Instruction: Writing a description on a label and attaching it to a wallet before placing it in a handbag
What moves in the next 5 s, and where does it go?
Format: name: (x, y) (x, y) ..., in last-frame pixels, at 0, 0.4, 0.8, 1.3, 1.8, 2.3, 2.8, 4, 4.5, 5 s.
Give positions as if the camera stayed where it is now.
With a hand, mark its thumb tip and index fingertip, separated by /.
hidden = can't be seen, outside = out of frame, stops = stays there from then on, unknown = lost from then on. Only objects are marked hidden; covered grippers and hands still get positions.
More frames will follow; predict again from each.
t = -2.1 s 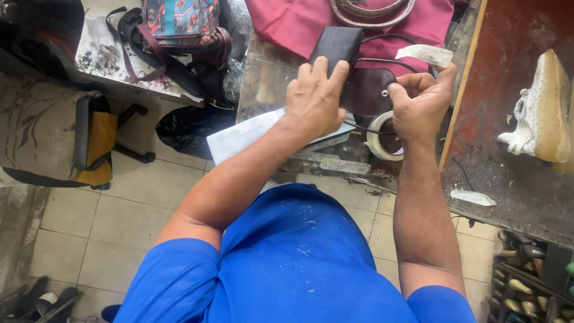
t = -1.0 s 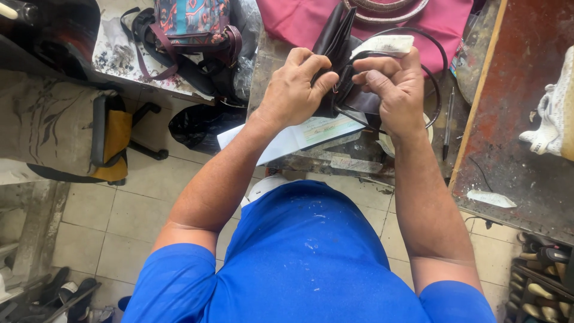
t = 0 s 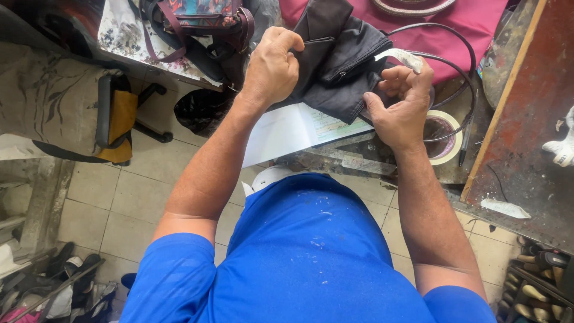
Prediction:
black wallet purse with brown flap and strap: (339, 59) (354, 51) (360, 49) (359, 46) (362, 46) (369, 49) (372, 63) (366, 66) (361, 71) (355, 75)
masking tape label: (401, 57) (405, 51) (377, 71) (370, 68) hidden hidden hidden hidden hidden hidden
left hand: (286, 57)/(301, 49) (366, 99)/(335, 64) (352, 84)/(338, 74) (351, 85)/(339, 73) (353, 86)/(340, 72) (370, 103)/(359, 57) (349, 87)/(360, 71) (355, 87)/(332, 51) (361, 85)/(342, 69) (347, 89)/(339, 70)
right hand: (366, 93)/(410, 59) (383, 85)/(406, 59) (378, 78)/(379, 80) (363, 75)/(366, 83) (358, 85)/(365, 70) (415, 84)/(443, 48) (434, 92)/(443, 69) (409, 77)/(398, 80) (365, 59)/(366, 55) (352, 61)/(352, 56)

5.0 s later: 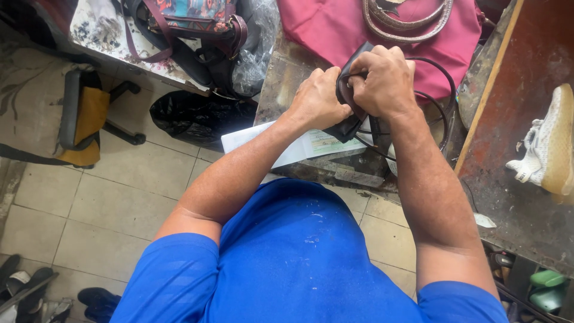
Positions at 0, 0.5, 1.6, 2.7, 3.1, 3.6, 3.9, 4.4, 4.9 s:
black wallet purse with brown flap and strap: (352, 93) (371, 91) (508, 125) (507, 117) stops
masking tape label: hidden hidden hidden (392, 135) (386, 133) (355, 92) (332, 97) (368, 131) (371, 185)
roll of masking tape: (394, 159) (394, 159) (394, 159) (423, 152) (412, 140) (412, 141) (376, 140) (376, 155) (376, 155)
left hand: (348, 107)/(339, 88) (366, 106)/(349, 72) (339, 144)/(340, 127) (372, 124)/(372, 102) (378, 138)/(384, 77) (352, 81)/(358, 78) (345, 102)/(335, 58) (376, 162)/(386, 85) outside
right hand: (351, 80)/(351, 76) (375, 103)/(395, 78) (499, 129)/(533, 116) (417, 158)/(424, 137) (401, 138)/(397, 136) (381, 160)/(378, 155) (341, 157)/(361, 134) (362, 135)/(360, 129) (374, 187)/(374, 186)

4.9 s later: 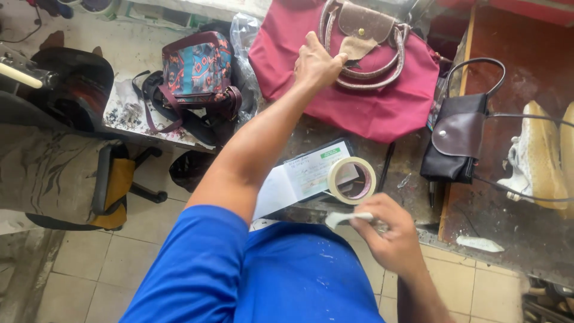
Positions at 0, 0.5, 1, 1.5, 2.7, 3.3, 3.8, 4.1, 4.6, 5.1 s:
masking tape label: (348, 218) (390, 242) (406, 242) (425, 241) (422, 181) (460, 122) (359, 145) (351, 168) (415, 165) (460, 150)
pink handbag with brown handles: (345, 74) (350, 66) (370, 59) (338, 40) (328, 140) (311, 131) (317, 135) (324, 143) (316, 146) (316, 165)
left hand: (345, 53)/(310, 36) (361, 33)/(349, 32) outside (412, 7)/outside (311, 146)/(317, 136) (319, 138)/(322, 136) (326, 134)/(325, 136) (317, 117)/(317, 114) (333, 129)/(334, 132) (331, 220)/(352, 195)
right hand: (352, 220)/(352, 219) (394, 246)/(397, 246) (392, 219)/(394, 215) (431, 249)/(436, 241) (433, 185)/(424, 175) (444, 144)/(473, 130) (342, 179)/(365, 165) (350, 184)/(358, 184) (383, 181)/(423, 183) (432, 191)/(472, 161)

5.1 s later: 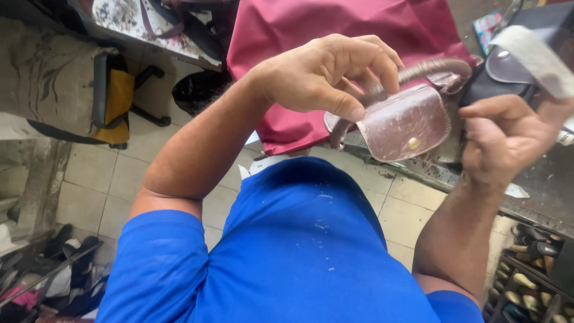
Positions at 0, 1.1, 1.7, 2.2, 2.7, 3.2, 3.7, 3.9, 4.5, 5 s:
masking tape label: (535, 59) (444, 63) (494, 33) (543, 4) (468, 53) (457, 57) outside outside outside outside
pink handbag with brown handles: (345, 63) (363, 42) (353, 41) (370, 37) (370, 27) (354, 16) (342, 29) (345, 16) (334, 52) (331, 50)
left hand: (361, 118)/(392, 91) (319, 90)/(346, 58) (331, 100)/(325, 90) (332, 57)/(323, 50) outside outside (290, 5)/outside (345, 11)/outside (364, 117)/(378, 110) (342, 120)/(360, 86)
right hand: (477, 115)/(548, 75) (403, 100)/(449, 79) (434, 49)/outside (482, 49)/(547, 19) (417, 92)/(467, 62) (420, 60)/(462, 61) outside outside outside (443, 1)/outside

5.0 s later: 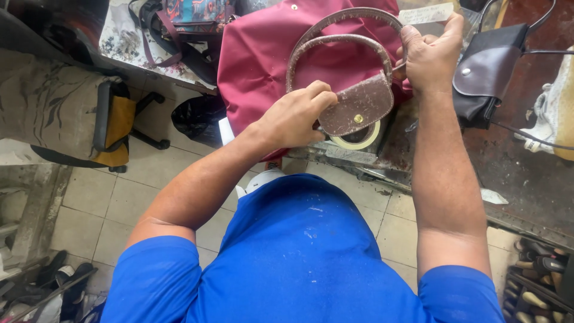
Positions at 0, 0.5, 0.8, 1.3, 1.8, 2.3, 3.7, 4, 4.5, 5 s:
masking tape label: (426, 14) (440, 30) (339, 86) (346, 116) (337, 70) hidden hidden hidden hidden hidden
pink handbag with brown handles: (309, 72) (306, 52) (324, 54) (325, 46) (324, 59) (319, 60) (313, 69) (310, 65) (314, 65) (327, 70)
left hand: (322, 133)/(336, 102) (319, 54)/(326, 51) (318, 23)/(324, 28) outside/(304, 7) outside/(297, 16) outside/(290, 13) (347, 7)/(340, 16) (347, 10)/(345, 11) (326, 69)/(327, 73) (315, 104)/(319, 76)
right hand: (406, 28)/(432, 20) (391, 76)/(414, 58) (347, 94)/(348, 97) (353, 125)/(350, 120) (348, 81)/(344, 72) (344, 53)/(338, 47) (318, 105)/(318, 98) (332, 101)/(324, 98) (355, 119)/(360, 117) (392, 107)/(405, 91)

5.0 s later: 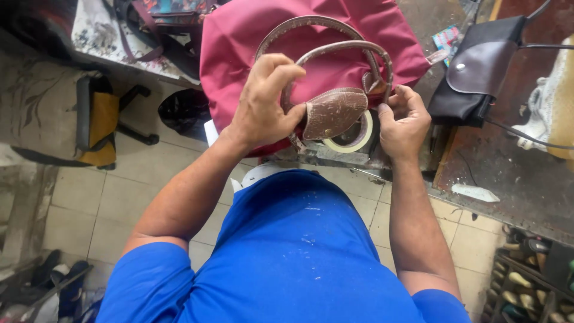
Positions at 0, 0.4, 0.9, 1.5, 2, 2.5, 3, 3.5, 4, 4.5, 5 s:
left hand: (302, 107)/(304, 78) (319, 111)/(310, 87) (353, 152)/(355, 145) (323, 123)/(311, 107) (220, 164)/(202, 157) (208, 200)/(203, 198) (222, 214)/(219, 208) (270, 198)/(265, 194) (336, 244)/(339, 233) (331, 236)/(334, 223) (304, 217)/(303, 212)
right hand: (382, 104)/(396, 88) (384, 106)/(396, 85) (386, 104)/(402, 89) (386, 103)/(402, 90) (383, 105)/(396, 94) (391, 108)/(402, 100) (401, 117)/(409, 113) (390, 127)/(401, 122) (397, 128)/(409, 123) (396, 130)/(407, 123) (396, 132)/(405, 128)

